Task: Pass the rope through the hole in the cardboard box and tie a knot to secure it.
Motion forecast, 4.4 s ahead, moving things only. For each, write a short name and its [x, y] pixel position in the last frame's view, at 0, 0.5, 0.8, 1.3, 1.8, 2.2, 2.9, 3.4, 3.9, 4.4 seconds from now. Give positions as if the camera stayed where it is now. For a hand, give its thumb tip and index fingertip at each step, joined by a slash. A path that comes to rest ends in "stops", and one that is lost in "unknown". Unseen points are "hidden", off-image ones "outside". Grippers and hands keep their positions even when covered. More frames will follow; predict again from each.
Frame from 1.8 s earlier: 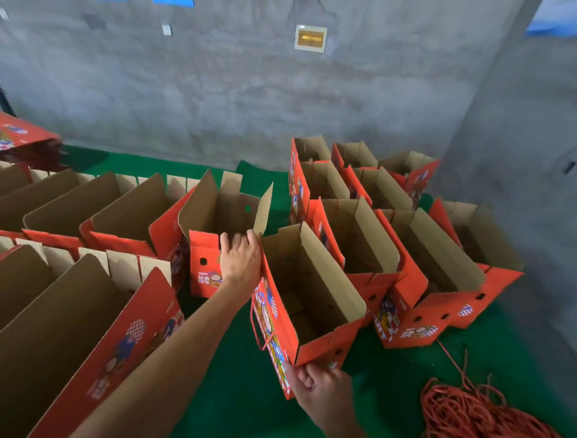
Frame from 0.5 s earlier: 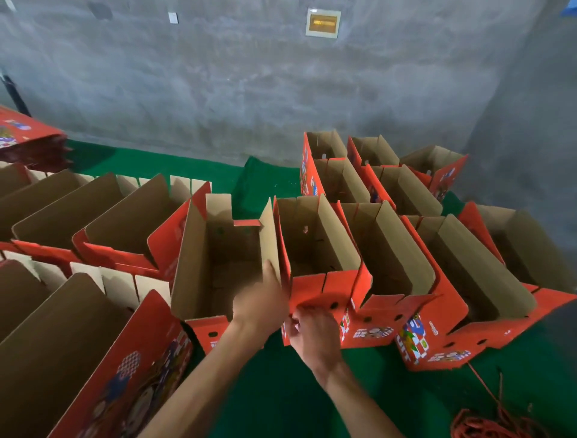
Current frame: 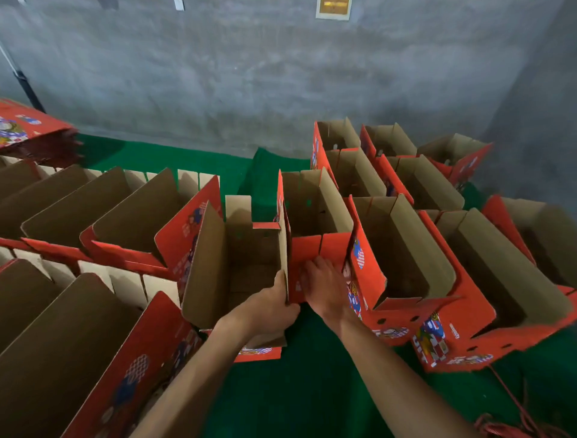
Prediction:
red cardboard fruit box: [313, 230] [306, 200] [306, 214] stops
red cardboard fruit box: [239, 275] [261, 316] [287, 367] outside outside outside outside outside outside outside
short red rope: hidden hidden hidden hidden hidden outside outside outside outside [444, 432]
left hand: [300, 303]/[296, 267] [323, 367]/[315, 311] [375, 372]/[365, 322] [438, 409]/[453, 390] [488, 425]/[466, 391] [461, 411]/[457, 410] [412, 414]/[411, 412] [415, 416]/[409, 429] [431, 419]/[401, 414] outside
right hand: [305, 273]/[304, 271] [311, 258]/[299, 260] [338, 284]/[326, 288] [399, 358]/[384, 366] [460, 422]/[462, 415] outside outside outside outside/[425, 437] [431, 427]/[431, 410]

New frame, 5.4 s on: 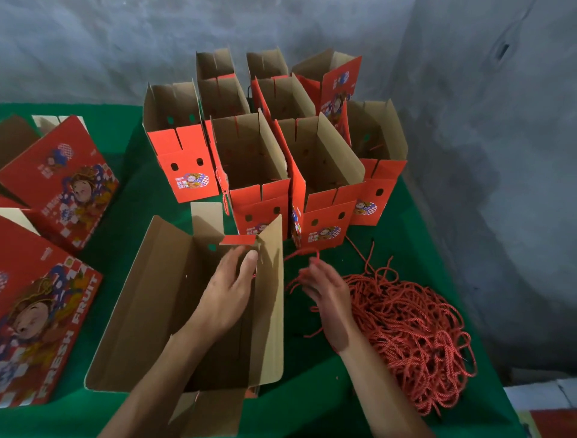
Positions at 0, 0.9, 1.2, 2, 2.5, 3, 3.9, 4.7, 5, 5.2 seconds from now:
red cardboard fruit box: [203, 312] [189, 311] [190, 311] [191, 311] [200, 314] [206, 310] [224, 315] [232, 323] [225, 321] [219, 322]
short red rope: [298, 256] [283, 292] [261, 337] [258, 292] [246, 325] [194, 306] stops
short red rope: hidden hidden hidden hidden hidden hidden [314, 291] [303, 296] [294, 291] [287, 287]
left hand: [257, 254]/[257, 239] [220, 298]/[233, 293] unknown
right hand: [309, 269]/[308, 260] [281, 325]/[283, 325] [256, 326]/[255, 321] [257, 319]/[253, 323] [296, 330]/[297, 329] [288, 338]/[293, 340] [306, 307]/[305, 303] [302, 294]/[299, 300] [293, 301]/[291, 293] [287, 292]/[282, 280]

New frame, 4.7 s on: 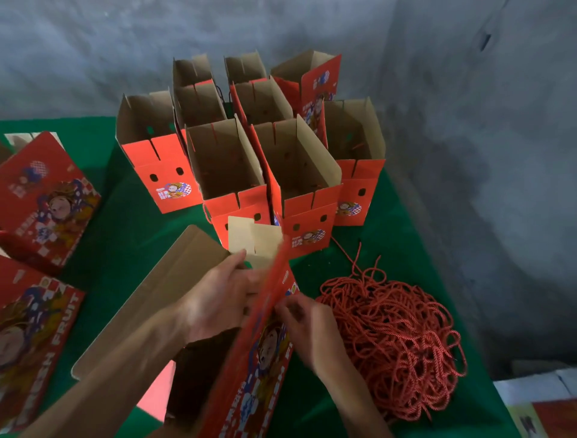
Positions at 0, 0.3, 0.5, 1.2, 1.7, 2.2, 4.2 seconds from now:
red cardboard fruit box: [207, 339] [202, 336] [193, 338] [153, 342] [178, 331] [178, 331] [152, 325]
short red rope: [281, 305] [270, 301] [262, 298] [259, 307] [307, 341] [293, 334] [216, 365]
left hand: [251, 252]/[282, 278] [260, 295]/[278, 294] [249, 303]/[260, 308] [185, 283]/[194, 283] [212, 276]/[211, 291] [273, 289]/[242, 260] [198, 338]/[208, 335]
right hand: [280, 304]/[278, 309] [270, 312]/[269, 304] [264, 302]/[259, 290] [302, 308]/[293, 324] [296, 353]/[310, 368] [297, 347]/[301, 356] [198, 351]/[204, 341]

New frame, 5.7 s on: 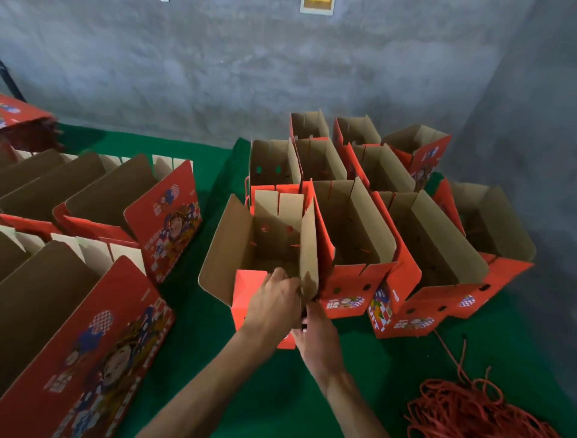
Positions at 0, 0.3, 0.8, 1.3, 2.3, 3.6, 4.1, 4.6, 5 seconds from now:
red cardboard fruit box: [269, 266] [263, 239] [243, 225] [238, 218] [256, 224] stops
red cardboard fruit box: [77, 343] [77, 343] [77, 343] [38, 352] [278, 390] [257, 392] [262, 393] [268, 394] [266, 375]
short red rope: hidden hidden hidden hidden hidden [376, 397] [372, 401] outside outside
left hand: [298, 294]/[300, 289] [269, 253]/[272, 244] [189, 257]/[180, 229] [134, 275]/[127, 244] [399, 364]/[405, 300] [359, 343]/[346, 357] unknown
right hand: [284, 323]/[291, 299] [285, 283]/[290, 292] [272, 257]/[268, 264] [238, 274]/[245, 258] [374, 352]/[362, 342] [358, 384]/[353, 395] [362, 396]/[350, 391] [417, 421]/[417, 427] [389, 404]/[380, 401]

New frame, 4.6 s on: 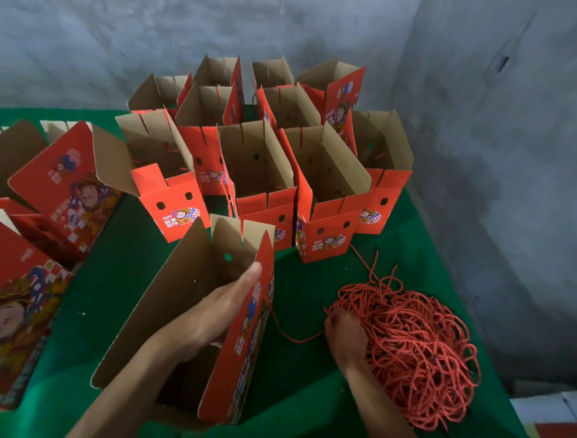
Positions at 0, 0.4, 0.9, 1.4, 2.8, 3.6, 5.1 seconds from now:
red cardboard fruit box: [197, 323] [200, 312] [208, 308] [208, 306] [216, 296] [206, 302] [265, 326]
short red rope: [296, 340] [286, 335] [269, 331] [265, 328] [270, 318] [263, 303] hidden
left hand: [259, 272]/[265, 281] [250, 308]/[253, 307] [241, 297]/[248, 303] [241, 292]/[245, 300] [265, 324]/[260, 315] [179, 286]/[215, 265] [311, 283]/[295, 288]
right hand: [331, 318]/[333, 322] [300, 306]/[292, 306] [267, 328]/[266, 332] [260, 325]/[260, 331] [268, 316]/[268, 325] [307, 331]/[315, 335] [325, 302]/[320, 297]

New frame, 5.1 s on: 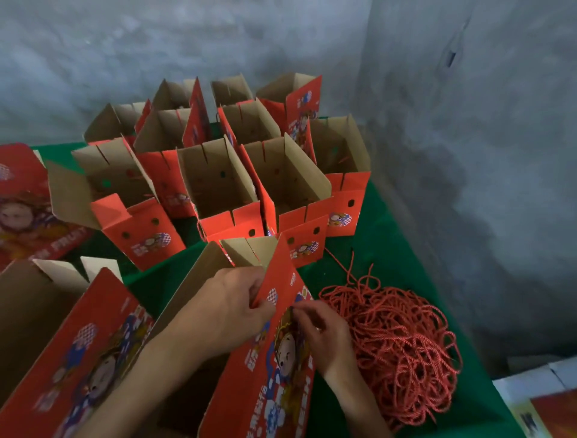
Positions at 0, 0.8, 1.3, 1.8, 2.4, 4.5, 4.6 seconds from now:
red cardboard fruit box: [230, 348] [228, 336] [226, 332] [222, 328] [223, 318] [221, 323] [220, 321]
short red rope: [298, 309] [286, 307] [283, 306] [281, 306] [280, 298] [280, 293] [281, 303]
left hand: [274, 297]/[255, 305] [278, 272]/[291, 292] [273, 306]/[280, 317] [275, 307]/[284, 303] [287, 308]/[278, 295] [266, 302]/[270, 293] [270, 302]/[268, 291]
right hand: [298, 312]/[292, 308] [287, 301]/[280, 312] [288, 299]/[280, 307] [285, 300]/[276, 309] [284, 292]/[275, 301] [278, 288]/[275, 298] [279, 309]/[277, 311]

